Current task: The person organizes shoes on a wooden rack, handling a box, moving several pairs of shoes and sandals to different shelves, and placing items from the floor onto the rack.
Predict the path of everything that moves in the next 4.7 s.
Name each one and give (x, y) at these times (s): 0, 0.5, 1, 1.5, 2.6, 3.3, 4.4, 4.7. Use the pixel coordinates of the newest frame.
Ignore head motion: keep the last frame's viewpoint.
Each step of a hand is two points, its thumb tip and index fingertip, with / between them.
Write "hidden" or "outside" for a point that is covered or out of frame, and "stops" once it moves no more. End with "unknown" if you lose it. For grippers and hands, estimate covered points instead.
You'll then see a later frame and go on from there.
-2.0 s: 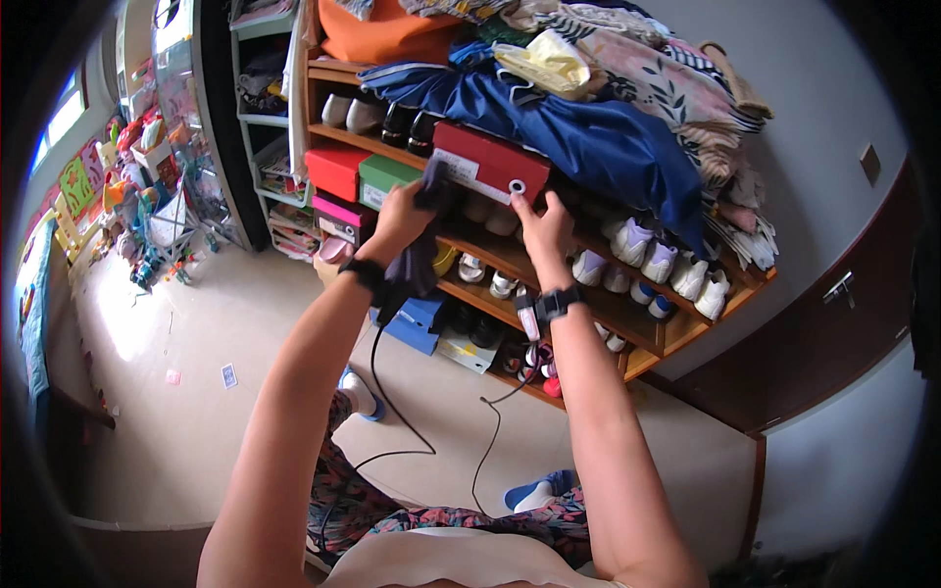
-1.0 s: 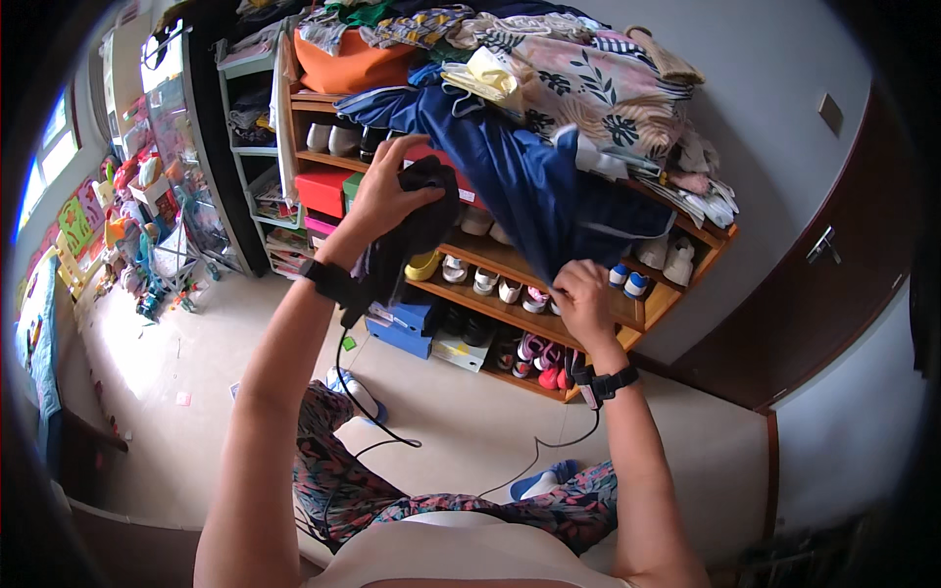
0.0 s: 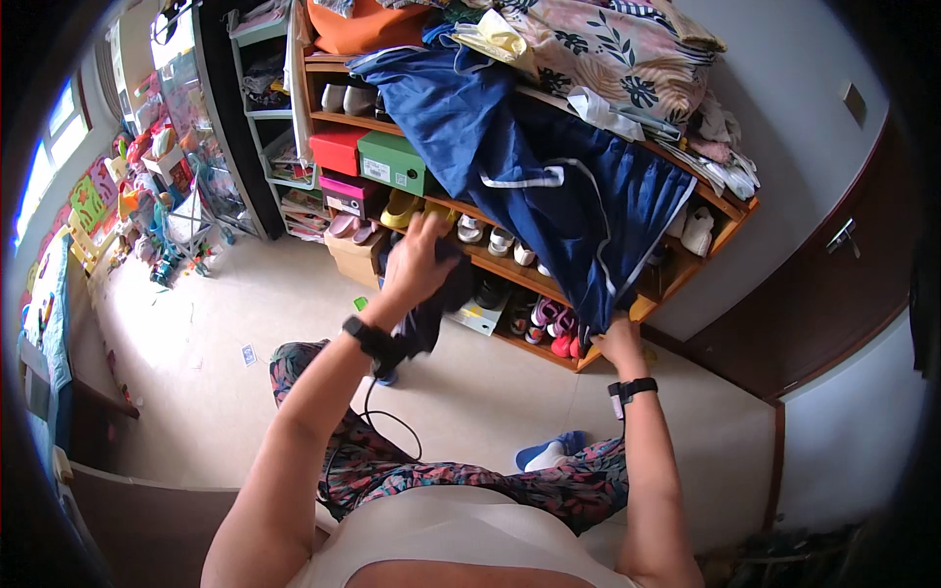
dark purple cloth: (438, 294) (443, 136) (391, 378) (397, 289) (505, 255) (583, 210) (458, 376) (435, 327)
blue fabric curtain: (529, 176) (543, 175) (504, 240) (505, 237) (471, 183) (445, 181) (494, 218) (494, 218)
left hand: (452, 255)/(445, 222) (449, 120)/(464, 95) (396, 349)/(385, 312) (392, 252)/(396, 243) (447, 182)/(457, 190) (297, 67)/(296, 75) (368, 352)/(363, 357) (447, 329)/(444, 339)
right hand: (588, 322)/(593, 309) (551, 234)/(557, 197) (582, 395)/(572, 385) (679, 215)/(689, 214) (496, 232)/(519, 195) (589, 202)/(630, 147) (457, 353)/(460, 341) (449, 339)/(448, 331)

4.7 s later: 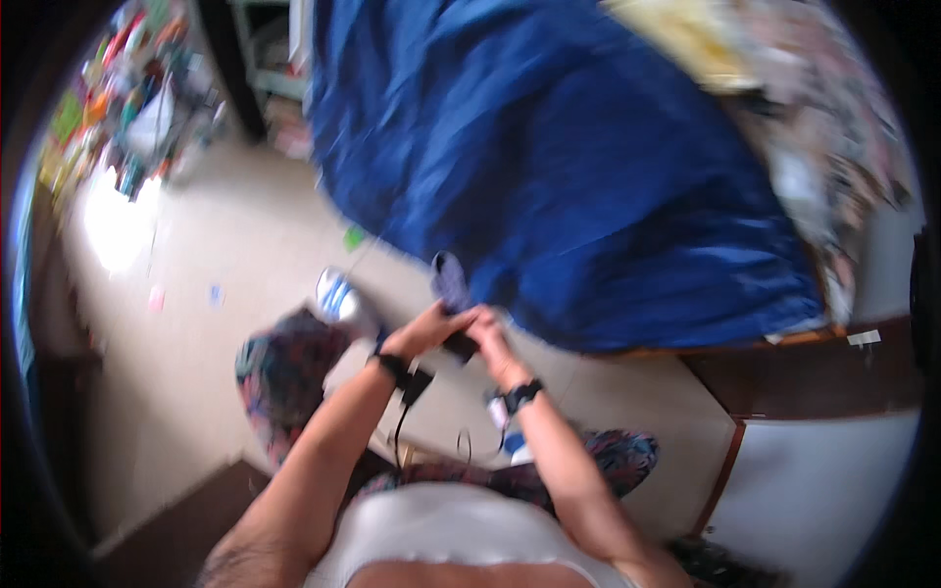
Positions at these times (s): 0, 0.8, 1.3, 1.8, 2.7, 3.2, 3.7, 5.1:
dark purple cloth: (453, 298) (560, 370) (464, 312) (418, 306) (443, 275) (388, 281) (336, 305) (128, 350)
wooden folding stool with pink straps: (426, 457) (426, 457) (426, 457) (426, 457) (470, 548) (460, 481) (438, 392) (269, 427)
left hand: (470, 307)/(461, 312) (567, 352)/(561, 315) (466, 285)/(465, 253) (410, 296)/(424, 276) (444, 292)/(445, 274) (385, 273)/(380, 261) (327, 299)/(323, 284) (106, 352)/(97, 342)
right hand: (470, 320)/(469, 306) (607, 365)/(609, 350) (599, 368)/(593, 353) (552, 377)/(547, 362) (430, 523)/(423, 520) (499, 437)/(504, 444) (498, 333)/(509, 348) (218, 358)/(225, 362)

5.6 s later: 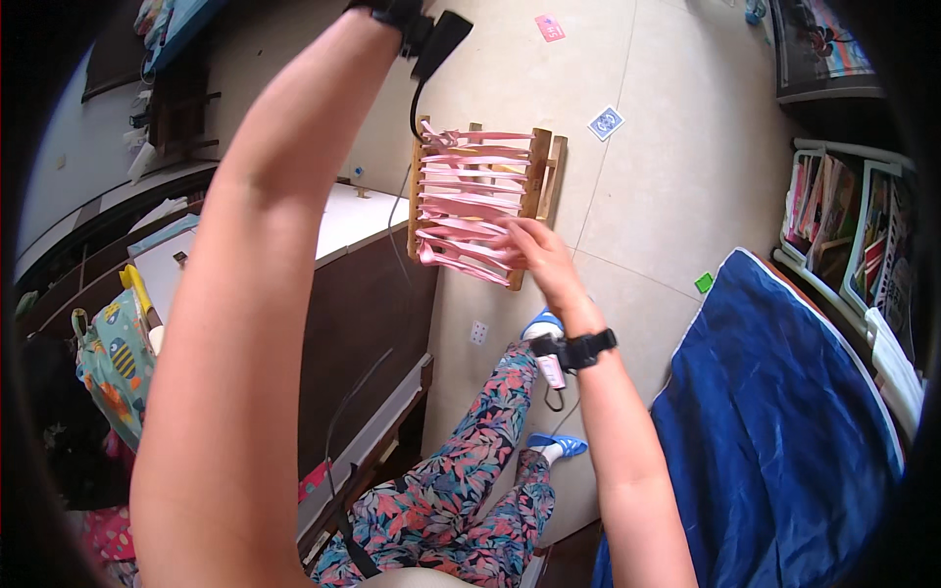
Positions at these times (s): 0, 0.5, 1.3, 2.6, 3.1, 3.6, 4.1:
dark purple cloth: (438, 58) (380, 75) (366, 156) outside hidden outside outside
wooden folding stool with pink straps: (482, 203) (466, 223) stops
left hand: outside (362, 69)/(340, 48) (347, 154)/(331, 130) unknown
right hand: (510, 222)/(498, 221) (426, 127)/(420, 132) (432, 293)/(424, 289) unknown

